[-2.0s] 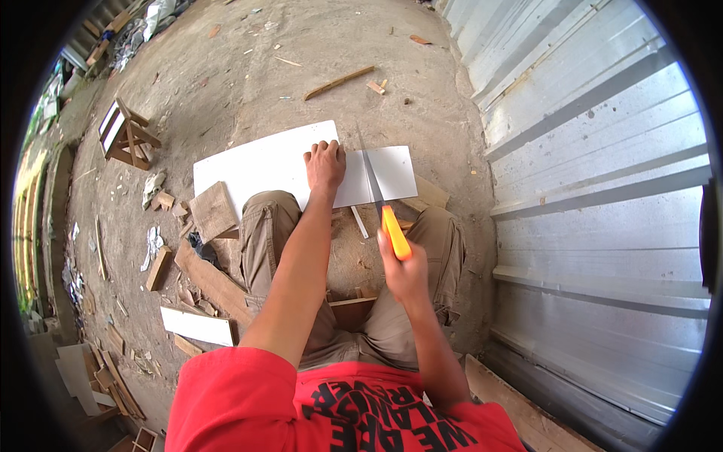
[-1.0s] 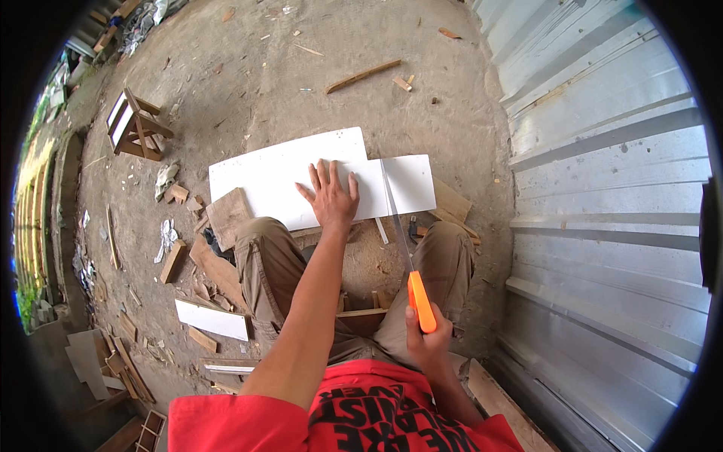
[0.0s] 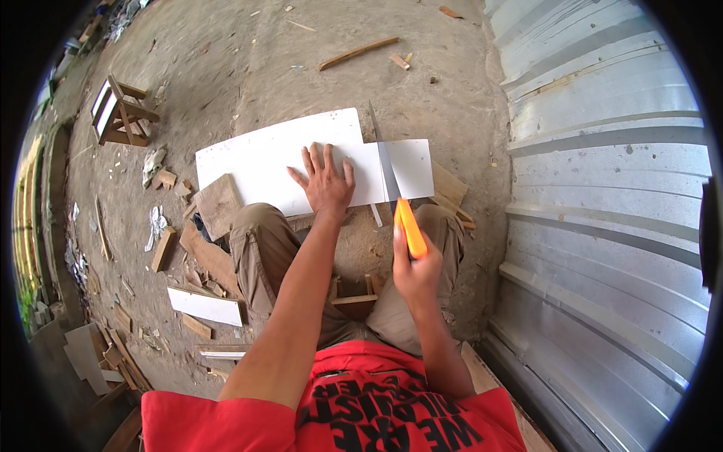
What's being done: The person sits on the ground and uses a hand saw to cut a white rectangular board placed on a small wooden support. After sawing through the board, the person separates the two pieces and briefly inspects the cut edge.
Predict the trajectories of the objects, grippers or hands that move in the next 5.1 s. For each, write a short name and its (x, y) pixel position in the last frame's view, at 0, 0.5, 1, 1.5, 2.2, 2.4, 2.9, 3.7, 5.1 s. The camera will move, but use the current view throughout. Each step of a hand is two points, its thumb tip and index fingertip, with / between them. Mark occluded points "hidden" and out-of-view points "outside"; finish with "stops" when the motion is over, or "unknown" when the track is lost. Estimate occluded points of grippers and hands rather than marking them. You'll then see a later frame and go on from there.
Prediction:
hand saw with orange handle: (395, 192) (400, 254) (387, 131) (400, 227) (401, 245) (394, 162) (406, 255) (407, 251) (392, 199)
right hand: (396, 232)/(399, 235) (396, 309)/(400, 310) (381, 152)/(385, 166) (403, 273)/(401, 274) (401, 296)/(401, 297) (395, 194)/(396, 206) (407, 308)/(409, 309) (411, 304)/(411, 306) (389, 237)/(390, 245)

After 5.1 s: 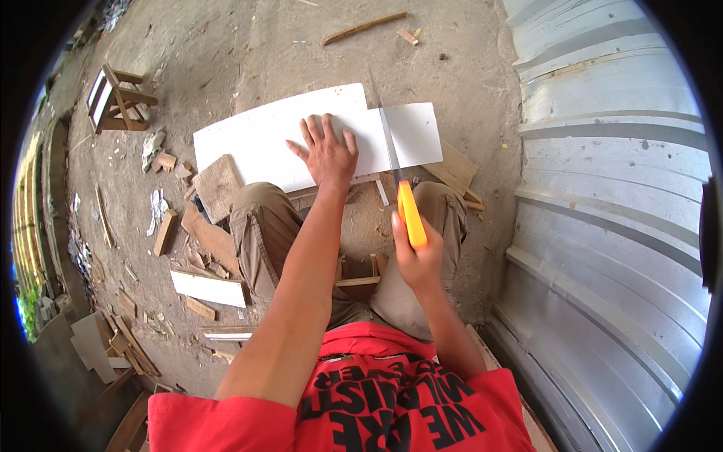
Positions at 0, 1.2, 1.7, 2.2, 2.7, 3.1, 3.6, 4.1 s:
hand saw with orange handle: (400, 181) (393, 131) (417, 236) (389, 106) (396, 156) (394, 161) (385, 89) (417, 239)
right hand: (396, 221)/(397, 229) (399, 164)/(400, 182) (420, 297)/(420, 303) (387, 135)/(390, 152) (401, 193)/(402, 208) (395, 199)/(397, 213) (381, 110)/(386, 127) (421, 295)/(422, 298)

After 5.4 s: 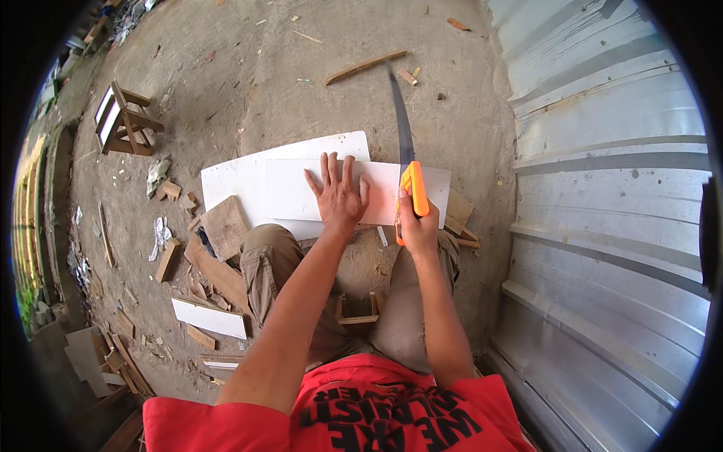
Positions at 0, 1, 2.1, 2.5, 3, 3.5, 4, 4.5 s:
hand saw with orange handle: (408, 158) (471, 181) (448, 200) (450, 201) (461, 202) (430, 216) (408, 234) (412, 249)
narrow white rectangular board: (359, 192) (358, 190) (344, 190) (347, 189) (343, 186) (359, 190) (350, 205) (347, 207)
left hand: (363, 179)/(347, 158) (343, 179)/(325, 162) (381, 183)/(373, 154) (396, 212)/(395, 177) (354, 177)/(334, 154) (349, 157)/(320, 142) (337, 169)/(307, 154) (339, 179)/(310, 159)
right hand: (401, 192)/(398, 205) (434, 204)/(443, 212) (421, 198)/(430, 205) (424, 199)/(432, 206) (438, 217)/(440, 223) (424, 265)/(424, 273) (411, 293)/(417, 314) (414, 309)/(427, 339)

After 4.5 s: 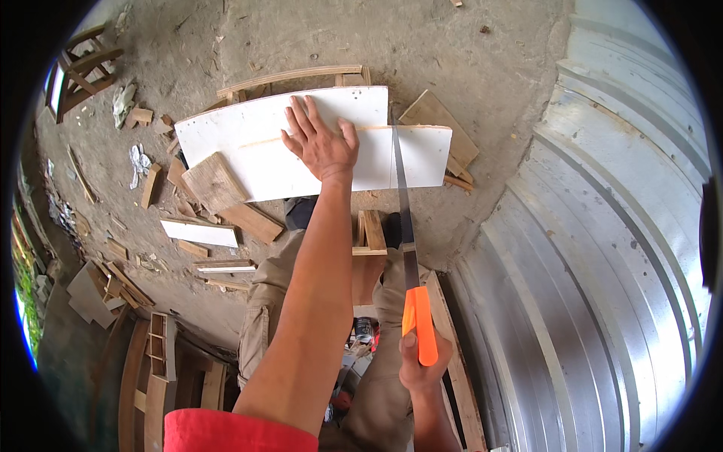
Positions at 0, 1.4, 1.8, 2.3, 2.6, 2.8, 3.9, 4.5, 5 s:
hand saw with orange handle: (410, 260) (412, 168) (418, 180) (409, 112) (418, 232) (423, 224) (422, 248) (427, 283) (419, 291)
right hand: (401, 334)/(406, 341) (410, 223)/(412, 228) (415, 245)/(415, 251) (393, 128)/(398, 144) (413, 312)/(417, 318) (421, 290)/(422, 285) (418, 330)/(421, 328) (421, 369)/(426, 362) (398, 384)/(410, 383)

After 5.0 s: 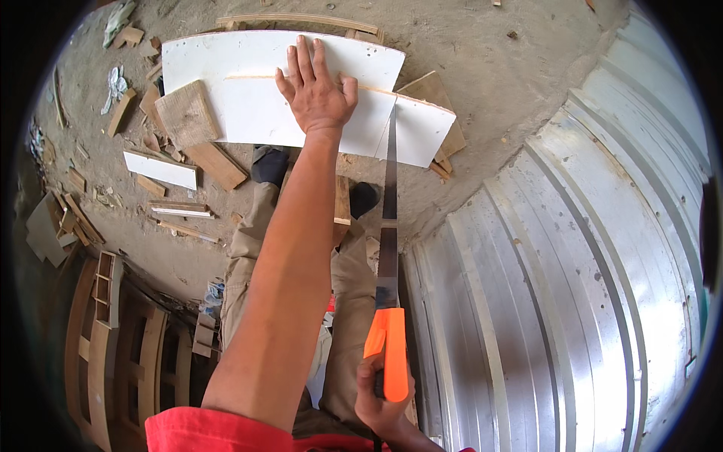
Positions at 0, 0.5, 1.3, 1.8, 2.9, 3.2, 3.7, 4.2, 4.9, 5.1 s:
hand saw with orange handle: (387, 271) (404, 267) (409, 264) (404, 251) (413, 117) (400, 242) (391, 252) (390, 261) (411, 116) (389, 209)
right hand: (354, 367)/(365, 367) (383, 363)/(380, 362) (389, 360)/(387, 359) (386, 339)/(389, 338) (394, 163)/(392, 171) (379, 311)/(387, 293) (370, 327)/(376, 313) (370, 329)/(379, 315) (388, 148)/(387, 161) (364, 274)/(372, 265)

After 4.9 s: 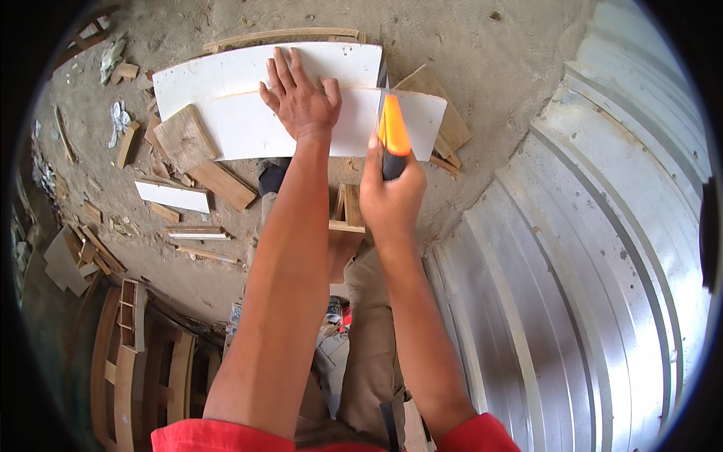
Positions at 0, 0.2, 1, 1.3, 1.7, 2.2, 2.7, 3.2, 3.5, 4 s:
hand saw with orange handle: (390, 104) (386, 203) (386, 129) (393, 230) (384, 130) (384, 155) (387, 134) (380, 142) (390, 156) (388, 197)
right hand: (372, 140)/(376, 155) (369, 275)/(376, 265) (377, 177)/(379, 179) (382, 293)/(385, 275) (365, 190)/(368, 205) (367, 210)/(368, 222) (369, 189)/(372, 207) (362, 197)/(363, 208) (384, 210)/(383, 223) (379, 260)/(377, 264)

